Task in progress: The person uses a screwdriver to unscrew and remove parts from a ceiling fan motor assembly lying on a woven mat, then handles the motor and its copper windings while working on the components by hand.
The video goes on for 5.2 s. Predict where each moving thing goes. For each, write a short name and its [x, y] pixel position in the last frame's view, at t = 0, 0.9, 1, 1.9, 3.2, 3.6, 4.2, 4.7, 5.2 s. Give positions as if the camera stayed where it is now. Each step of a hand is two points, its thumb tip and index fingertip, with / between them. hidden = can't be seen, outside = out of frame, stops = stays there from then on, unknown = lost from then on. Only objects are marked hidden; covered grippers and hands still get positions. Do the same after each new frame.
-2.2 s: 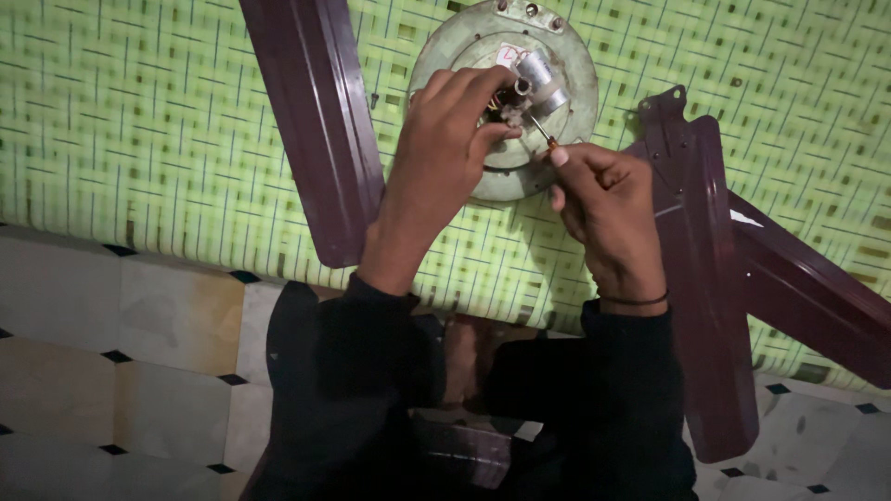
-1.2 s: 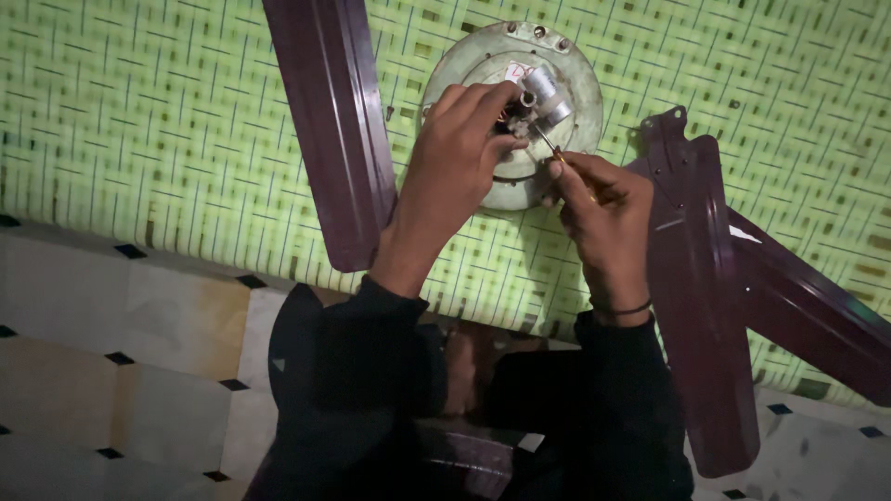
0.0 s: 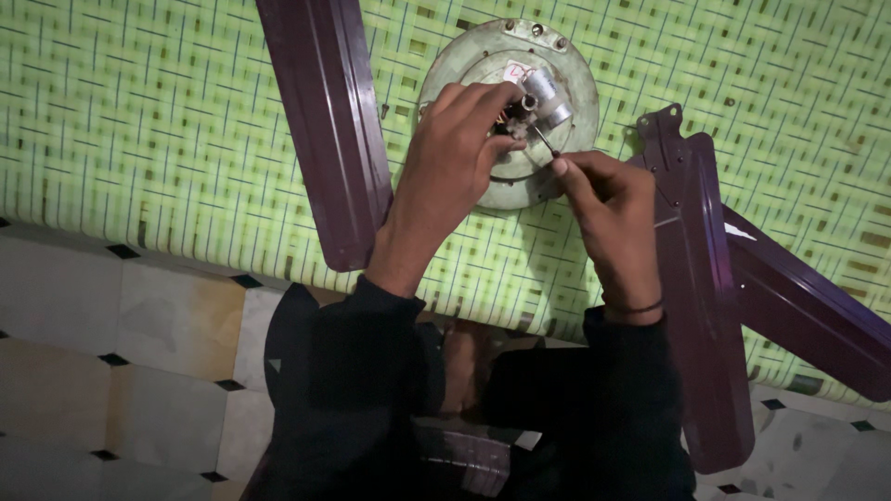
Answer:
left hand: [524, 144]/[520, 88] [525, 148]/[522, 96] [523, 147]/[520, 94] [537, 158]/[517, 87] [539, 141]/[521, 87] [532, 144]/[527, 89] [523, 141]/[523, 91] [514, 138]/[527, 91] [512, 138]/[524, 92]
right hand: [557, 163]/[547, 166] [553, 165]/[565, 168] [555, 168]/[569, 165] [548, 163]/[555, 159] [540, 163]/[542, 165] [544, 162]/[550, 152] [541, 164]/[536, 164] [549, 161]/[554, 151] [542, 165]/[552, 169]

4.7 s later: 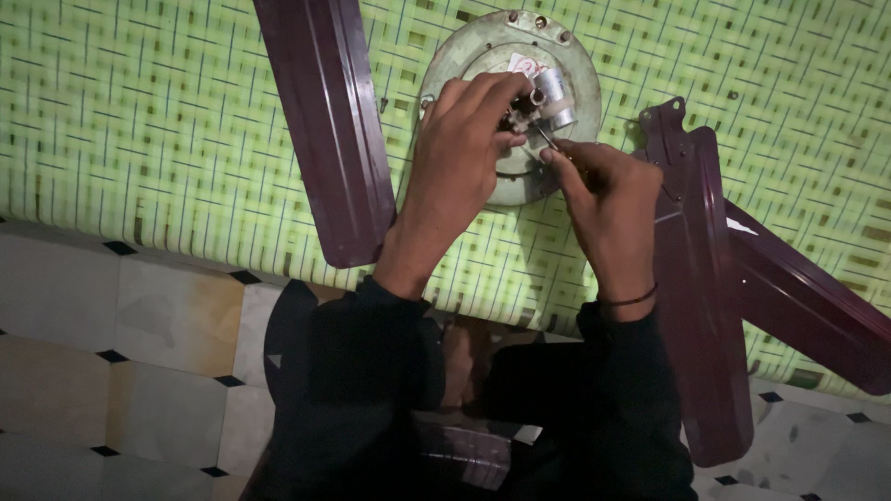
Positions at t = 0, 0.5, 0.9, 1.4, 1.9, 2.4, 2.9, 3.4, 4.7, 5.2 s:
left hand: [514, 132]/[528, 85] [512, 132]/[525, 85] [515, 133]/[526, 82] [523, 133]/[526, 81] [520, 131]/[521, 82] [529, 139]/[527, 88] [529, 137]/[527, 85] [540, 132]/[513, 61] [524, 137]/[527, 70] [543, 138]/[502, 49]
right hand: [550, 155]/[555, 145] [543, 159]/[553, 164] [553, 173]/[538, 166] [559, 158]/[559, 154] [551, 162]/[569, 159] [557, 164]/[577, 162] [558, 161]/[564, 162] [564, 151]/[571, 148] [562, 156]/[546, 179] [575, 141]/[544, 158]

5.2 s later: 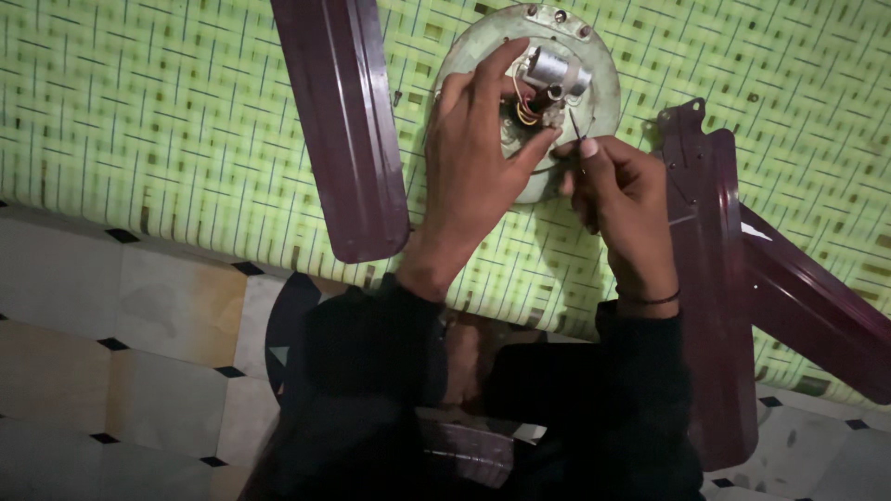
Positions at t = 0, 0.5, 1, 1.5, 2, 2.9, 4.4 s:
ceiling fan motor with capacitor: [528, 103] [529, 103] [531, 104] [529, 103] [528, 103] [536, 120] [538, 122]
yellow-handled screwdriver: [581, 143] [599, 129] [600, 133] [587, 131] [593, 137] [602, 148] [603, 148]
left hand: [557, 136]/[520, 44] [564, 139]/[528, 61] [566, 130]/[526, 60] [551, 129]/[528, 61] [548, 136]/[541, 64] [561, 156]/[556, 112] [561, 156]/[558, 85]
right hand: [591, 140]/[557, 157] [602, 130]/[574, 137] [581, 135]/[578, 115] [573, 141]/[567, 117] [565, 150]/[556, 138] [576, 138]/[573, 149] [577, 143]/[570, 160]

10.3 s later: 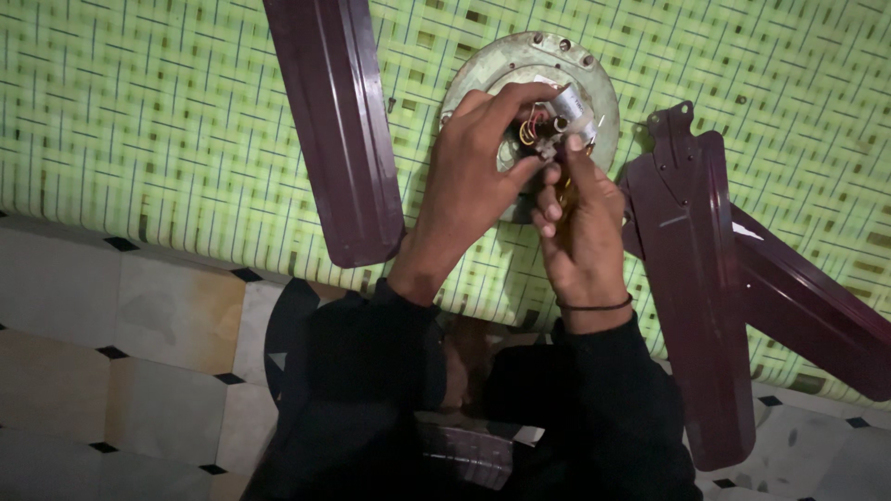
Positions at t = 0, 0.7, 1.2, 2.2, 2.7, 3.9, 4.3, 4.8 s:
ceiling fan motor with capacitor: [529, 128] [529, 129] [531, 129] [529, 131] [529, 139] [525, 154] stops
yellow-handled screwdriver: [586, 152] [585, 155] [594, 153] [590, 156] [584, 167] [581, 182] stops
left hand: [544, 159]/[550, 94] [543, 161]/[548, 94] [541, 163]/[549, 94] [534, 156]/[536, 94] [531, 160]/[539, 109] [525, 176]/[533, 129] [533, 182]/[536, 128] [526, 182]/[538, 131]
right hand: [578, 147]/[562, 170] [571, 148]/[562, 173] [569, 147]/[563, 154] [565, 151]/[562, 166] [560, 161]/[545, 164] [561, 181]/[546, 195] [563, 179]/[548, 195] [564, 178]/[547, 186]

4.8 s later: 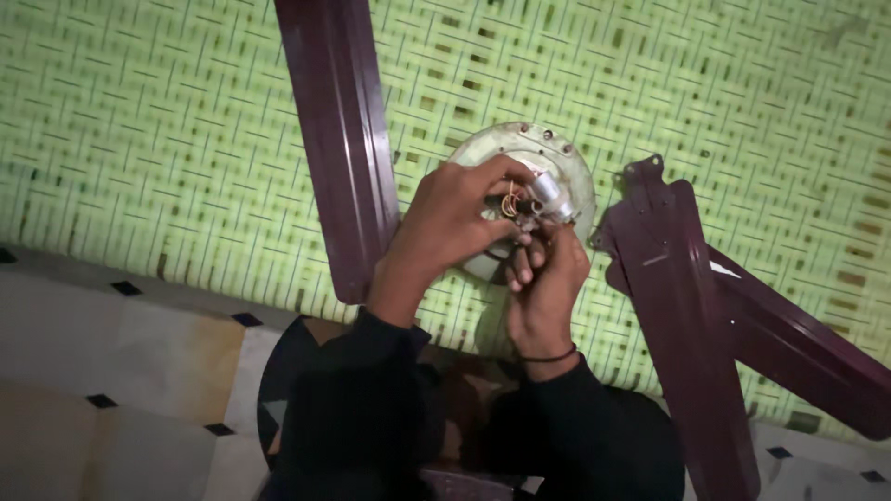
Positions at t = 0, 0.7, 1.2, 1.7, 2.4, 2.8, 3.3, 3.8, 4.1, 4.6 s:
ceiling fan motor with capacitor: [519, 203] [516, 224] [514, 224] [514, 227] [515, 227] [514, 226] [515, 226] [517, 230] stops
yellow-handled screwdriver: [569, 225] [565, 252] [566, 250] [557, 251] [563, 251] [558, 249] [560, 245] [569, 259] [566, 257] [562, 255]
left hand: [518, 226]/[527, 180] [524, 261]/[524, 206] [526, 255]/[529, 204] [518, 255]/[523, 203] [521, 252]/[522, 202] [522, 258]/[546, 184] [517, 261]/[535, 183] [523, 246]/[557, 191] [519, 271]/[542, 196] [522, 276]/[542, 195]
right hand: [553, 223]/[537, 230] [543, 240]/[531, 257] [543, 243]/[533, 248] [537, 242]/[521, 257] [541, 244]/[529, 248] [541, 241]/[524, 249] [544, 236]/[528, 245] [552, 249]/[536, 256] [544, 255]/[532, 252] [546, 253]/[531, 249]

